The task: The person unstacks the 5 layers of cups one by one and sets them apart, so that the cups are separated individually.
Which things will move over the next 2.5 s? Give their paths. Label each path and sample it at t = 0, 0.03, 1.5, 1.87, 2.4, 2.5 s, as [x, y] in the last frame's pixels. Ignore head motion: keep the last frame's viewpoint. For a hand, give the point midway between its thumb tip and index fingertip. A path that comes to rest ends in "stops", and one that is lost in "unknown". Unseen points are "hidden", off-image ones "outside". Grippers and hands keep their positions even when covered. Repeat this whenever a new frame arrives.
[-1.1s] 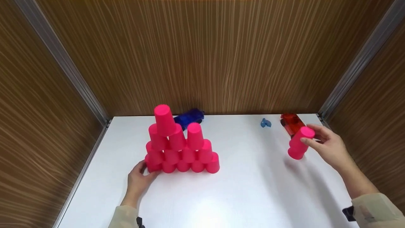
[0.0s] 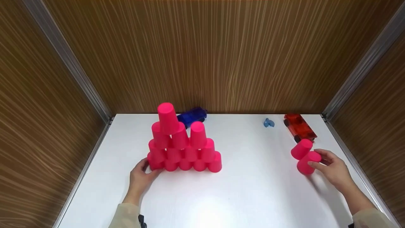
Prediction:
right hand: [314, 154] [314, 154] [314, 155] [317, 150] [305, 123] [296, 117]

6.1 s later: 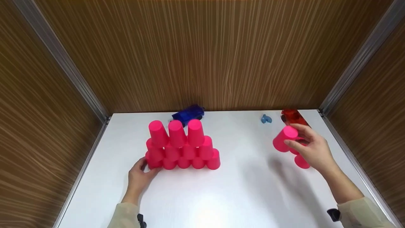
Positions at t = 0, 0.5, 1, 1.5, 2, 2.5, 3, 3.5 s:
pink plastic cup: [285, 139] [299, 158] [307, 170] [312, 173] [314, 173] [315, 173] [311, 175] [311, 175]
right hand: [292, 132] [307, 150] [314, 161] [318, 164] [321, 165] [323, 164] [324, 144] [268, 121]

